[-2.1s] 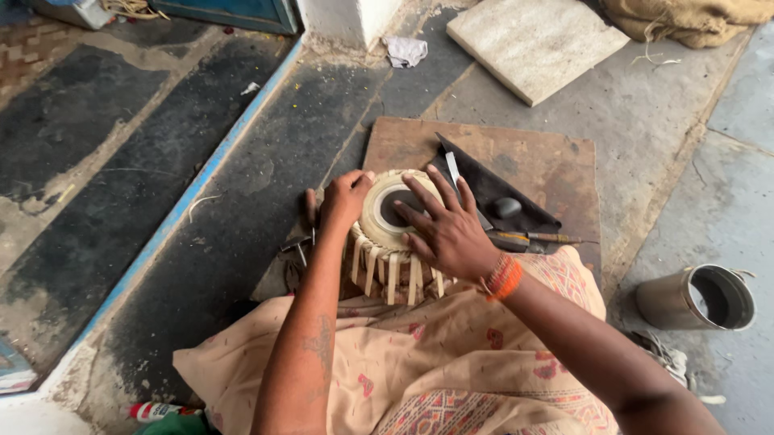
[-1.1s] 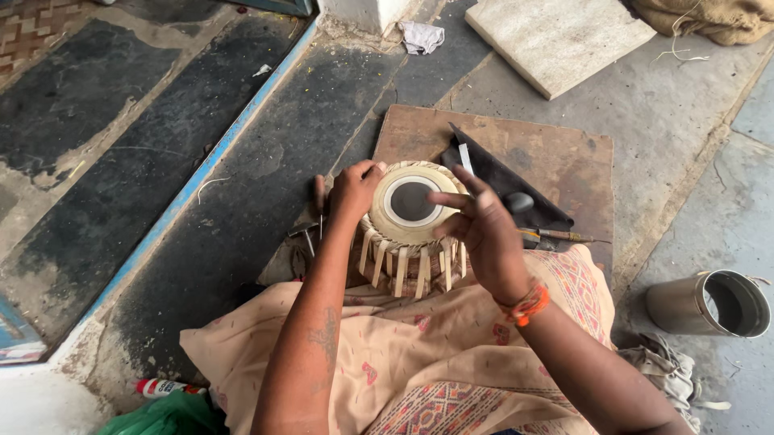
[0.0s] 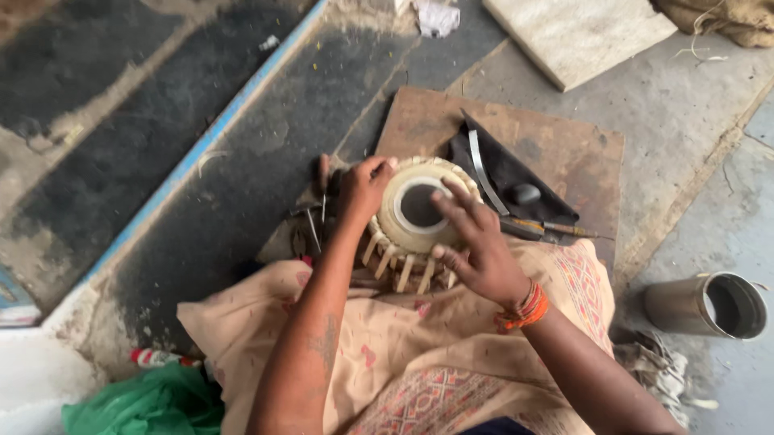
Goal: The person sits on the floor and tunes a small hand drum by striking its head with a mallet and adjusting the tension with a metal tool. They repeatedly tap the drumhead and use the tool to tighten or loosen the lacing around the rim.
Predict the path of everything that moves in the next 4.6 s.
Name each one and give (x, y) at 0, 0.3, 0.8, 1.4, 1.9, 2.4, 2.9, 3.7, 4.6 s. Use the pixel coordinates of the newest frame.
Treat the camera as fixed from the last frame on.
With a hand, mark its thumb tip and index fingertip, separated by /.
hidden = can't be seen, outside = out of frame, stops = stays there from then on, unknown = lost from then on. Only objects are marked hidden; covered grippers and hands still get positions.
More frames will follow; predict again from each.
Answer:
small laced hand drum (tabla): (418, 220) (423, 220) (428, 223) (423, 223) (423, 220) (423, 220) (423, 220) (439, 219) (431, 231)
left hand: (394, 161)/(389, 159) (399, 164)/(394, 161) (408, 174)/(405, 171) (392, 187)/(397, 185) (397, 201)/(373, 173) (494, 280)/(498, 221) (469, 198)/(434, 153) (420, 176)/(420, 159) (389, 202)/(401, 182)
right hand: (433, 250)/(435, 196) (435, 247)/(435, 198) (437, 286)/(440, 221) (446, 274)/(453, 209) (517, 197)/(510, 179) (496, 213)/(512, 183) (565, 308)/(585, 315) (474, 177)/(476, 173) (391, 264)/(385, 247)

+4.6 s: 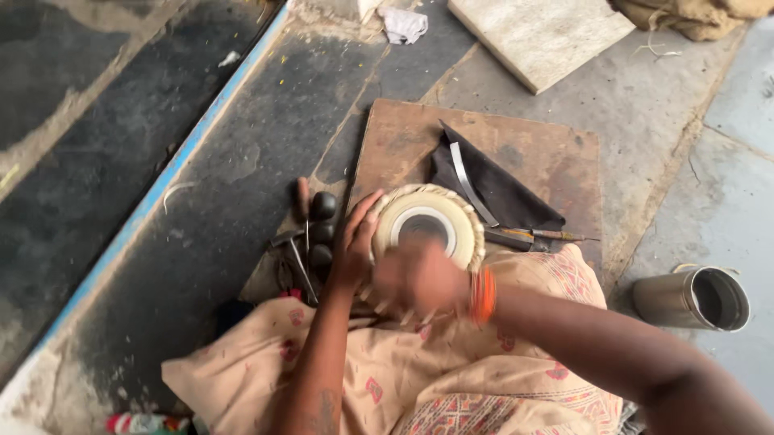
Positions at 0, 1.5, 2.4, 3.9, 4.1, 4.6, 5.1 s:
small laced hand drum (tabla): (421, 248) (417, 250) (406, 251) (405, 251) (412, 249) (414, 251) (419, 253)
left hand: (371, 216)/(382, 194) (371, 201)/(386, 191) (354, 213)/(364, 204) (313, 363)/(340, 331) (360, 212)/(362, 196) (358, 224)/(369, 202) (359, 222)/(360, 205)
right hand: (381, 282)/(374, 265) (379, 236)/(381, 221) (387, 223)/(394, 213) (381, 253)/(389, 240) (397, 215)/(405, 206) (380, 274)/(379, 262) (379, 214)/(380, 206)

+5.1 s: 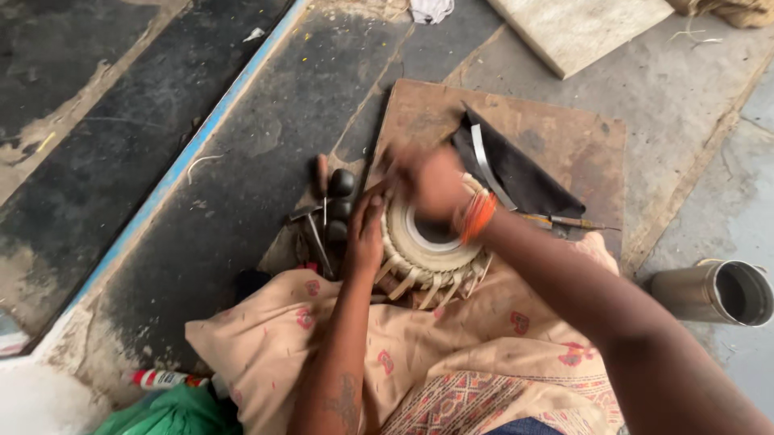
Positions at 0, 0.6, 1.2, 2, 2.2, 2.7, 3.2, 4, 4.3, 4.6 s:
small laced hand drum (tabla): (433, 238) (433, 228) (425, 231) (420, 231) (409, 233) (397, 236) (382, 234) (407, 233) (414, 239) (416, 238)
left hand: (375, 205)/(376, 187) (373, 199)/(387, 184) (372, 207)/(375, 188) (356, 206)/(368, 193) (350, 206)/(361, 194) (331, 207)/(342, 198) (321, 207)/(332, 195) (338, 211)/(348, 199) (345, 211)/(356, 197) (350, 213)/(361, 200)
right hand: (395, 197)/(396, 189) (414, 258)/(405, 241) (364, 248)/(368, 228) (399, 246)/(398, 230) (393, 219)/(391, 202) (362, 224)/(358, 205) (347, 211)/(347, 200) (367, 254)/(359, 239) (386, 270)/(381, 257) (394, 232)/(396, 219)

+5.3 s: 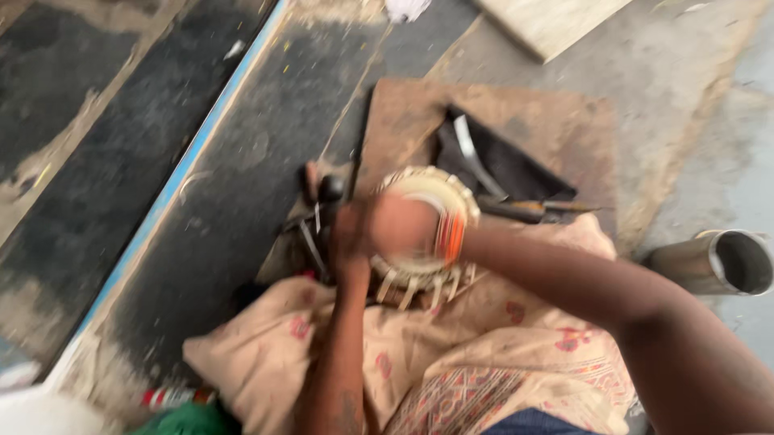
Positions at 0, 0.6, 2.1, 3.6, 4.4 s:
smooth black stone: hidden hidden (412, 343) (370, 292) (366, 298)
left hand: (353, 215)/(360, 204) (374, 213)/(375, 190) (433, 339)/(429, 331) (392, 291)/(357, 256) (387, 297)/(357, 261)
right hand: (371, 230)/(366, 216) (409, 206)/(406, 193) (427, 287)/(419, 234) (463, 248)/(441, 201) (491, 198)/(458, 164)

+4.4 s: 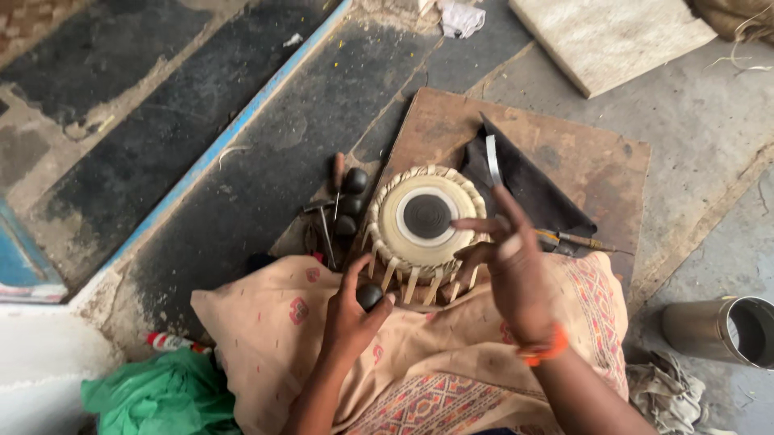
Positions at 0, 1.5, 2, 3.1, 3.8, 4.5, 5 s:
smooth black stone: (369, 296) (357, 281) (377, 287) (378, 282) (389, 293) (379, 286) (364, 293)
left hand: (389, 299)/(368, 258) (382, 276)/(358, 241) (409, 291)/(382, 264) (414, 286)/(370, 250) (422, 291)/(387, 261) (409, 283)/(383, 255) (386, 282)/(374, 268)
right hand: (509, 220)/(483, 182) (449, 273)/(437, 224) (443, 246)/(443, 200) (439, 261)/(435, 215) (425, 285)/(422, 240) (418, 279)/(422, 220) (446, 277)/(445, 226)

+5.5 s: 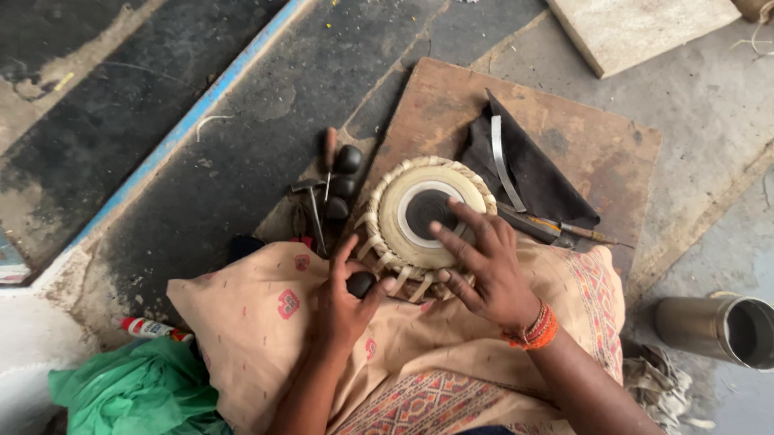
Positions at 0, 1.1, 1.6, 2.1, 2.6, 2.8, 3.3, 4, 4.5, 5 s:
small laced hand drum (tabla): (427, 226) (429, 204) (421, 224) (428, 226) stops
smooth black stone: (360, 284) (376, 230) (363, 256) (319, 193) (323, 198) (322, 198) (327, 201) stops
left hand: (393, 280)/(353, 235) (415, 234)/(371, 175) (401, 261)/(357, 203) (351, 185)/(333, 166) (354, 186)/(339, 179) (354, 188)/(341, 180) (359, 190)/(344, 184) (362, 193)/(348, 187) (361, 192)/(348, 185) (330, 172)/(341, 170)
right hand: (439, 279)/(436, 232) (435, 229)/(431, 179) (434, 245)/(429, 193) (430, 269)/(416, 227) (454, 300)/(445, 245) (453, 303)/(445, 248) (449, 286)/(447, 226) (461, 297)/(449, 232) (437, 306)/(432, 243) (451, 255)/(452, 200)

